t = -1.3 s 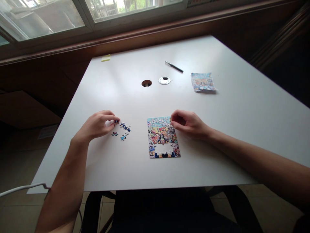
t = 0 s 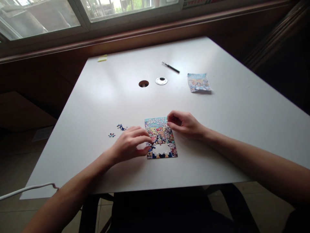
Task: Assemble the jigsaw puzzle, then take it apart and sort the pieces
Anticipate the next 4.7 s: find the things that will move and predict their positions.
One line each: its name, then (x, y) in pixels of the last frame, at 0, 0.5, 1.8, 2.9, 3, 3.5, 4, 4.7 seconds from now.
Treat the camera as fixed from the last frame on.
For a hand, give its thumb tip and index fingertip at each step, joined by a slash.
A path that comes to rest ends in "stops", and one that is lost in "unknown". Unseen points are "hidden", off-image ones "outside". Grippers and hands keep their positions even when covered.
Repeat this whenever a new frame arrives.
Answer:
blue patterned puzzle piece: (112, 135) (112, 135) (112, 135) (112, 135) (112, 135) (112, 135) (112, 133) (158, 145)
left hand: (148, 145)/(151, 143) (153, 147)/(153, 145) (153, 151)/(156, 149) (150, 151)/(156, 147) (149, 148)/(159, 137) (112, 128)/(112, 128) (113, 134)/(112, 134) (153, 148)/(158, 148)
right hand: (169, 125)/(170, 124) (168, 124)/(170, 124) (168, 124)/(170, 125) (165, 128)/(167, 127) (166, 127)/(167, 127) (168, 126)/(169, 126) (168, 126)/(168, 126) (163, 145)/(161, 144)

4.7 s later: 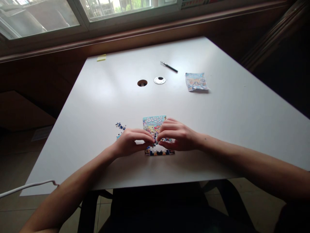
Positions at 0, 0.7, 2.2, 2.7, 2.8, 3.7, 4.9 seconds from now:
left hand: (150, 145)/(155, 145) (149, 144)/(153, 144) (149, 147)/(152, 147) (149, 147)/(152, 146) (149, 147)/(152, 146) (112, 123)/(117, 120) (115, 125)/(117, 122)
right hand: (160, 143)/(159, 141) (162, 143)/(163, 144) (161, 145)/(159, 145) (162, 145)/(160, 144) (162, 145)/(158, 141) (166, 124)/(167, 124) (166, 125)/(167, 125)

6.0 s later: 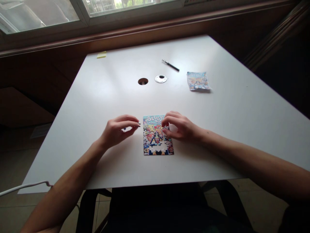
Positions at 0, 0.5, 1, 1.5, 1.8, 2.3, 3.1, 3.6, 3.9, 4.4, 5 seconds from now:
navy patterned puzzle piece: (139, 125) (155, 138) (158, 137) (158, 143) stops
left hand: (136, 128)/(140, 128) (152, 145)/(155, 143) (151, 145)/(156, 141) (148, 145)/(151, 144) (148, 145)/(151, 145) (148, 145)/(151, 145) (149, 150)/(156, 146) (148, 150)/(155, 146) (148, 151)/(155, 146) (149, 153)/(156, 146) (150, 153)/(156, 145)
right hand: (164, 130)/(164, 129) (158, 141)/(156, 138) (164, 137)/(162, 135) (169, 144)/(169, 141) (169, 146)/(169, 141) (169, 145)/(168, 142) (168, 145)/(167, 146) (167, 143)/(167, 145) (165, 142)/(166, 145) (167, 142)/(170, 145) (164, 143)/(164, 144)

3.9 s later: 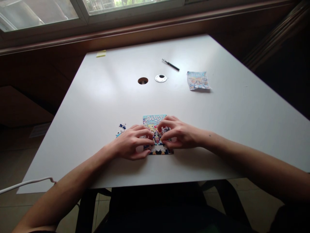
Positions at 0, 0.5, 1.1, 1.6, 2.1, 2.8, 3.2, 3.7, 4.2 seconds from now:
light blue puzzle piece: (118, 135) (118, 135) (118, 135) (118, 135) (118, 136) (119, 137) (122, 139) stops
left hand: (148, 150)/(155, 146) (149, 153)/(156, 146) (150, 152)/(156, 145) (123, 119)/(123, 122) (116, 133)/(117, 131) (116, 138)/(116, 135) (120, 139)/(122, 141) (119, 127)/(123, 124) (119, 127)/(127, 124)
right hand: (165, 142)/(166, 144) (166, 142)/(169, 145) (164, 142)/(163, 143) (170, 120)/(169, 124) (169, 117)/(179, 122) stops

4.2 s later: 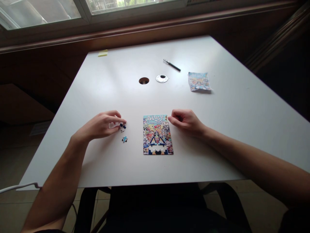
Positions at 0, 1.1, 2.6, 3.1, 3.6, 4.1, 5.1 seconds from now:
white puzzle piece with dark tabs: (123, 129) (125, 129) (152, 147) stops
left hand: (119, 126)/(127, 123) (124, 130)/(124, 128) (148, 149)/(152, 147) (147, 150)/(149, 151) (147, 151)/(149, 152) (147, 151)/(148, 153) (123, 129)/(126, 128)
right hand: (169, 119)/(180, 123) (169, 119)/(180, 123) (163, 151)/(157, 149) (164, 152)/(157, 151) (163, 151)/(157, 150) (161, 149)/(156, 149) (164, 150)/(157, 150)

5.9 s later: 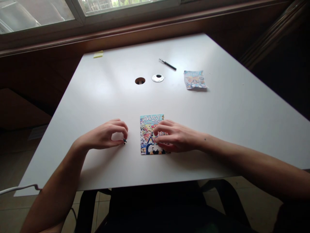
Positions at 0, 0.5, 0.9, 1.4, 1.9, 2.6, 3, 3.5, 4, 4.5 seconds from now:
light blue puzzle piece: (125, 140) (150, 142) (152, 142) (154, 147) stops
navy and white puzzle piece: (119, 128) (119, 129) (119, 129) (119, 129) (119, 129) (119, 129) (119, 129) (119, 129) (119, 129) (133, 130)
left hand: (123, 141)/(125, 141) (147, 144)/(149, 146) (149, 144)/(150, 145) (148, 148)/(152, 149) (148, 149)/(153, 150) (148, 151)/(154, 150) (149, 153)/(154, 150) (143, 146)/(149, 142) (118, 130)/(121, 130) (130, 132)/(135, 132)
right hand: (160, 143)/(159, 144) (157, 145)/(156, 142) (156, 146)/(154, 141) (159, 148)/(158, 145) (158, 148)/(157, 145) (160, 150)/(159, 150) (159, 150)/(161, 150) (159, 147)/(164, 148) (161, 140)/(166, 143) (161, 139)/(164, 142)

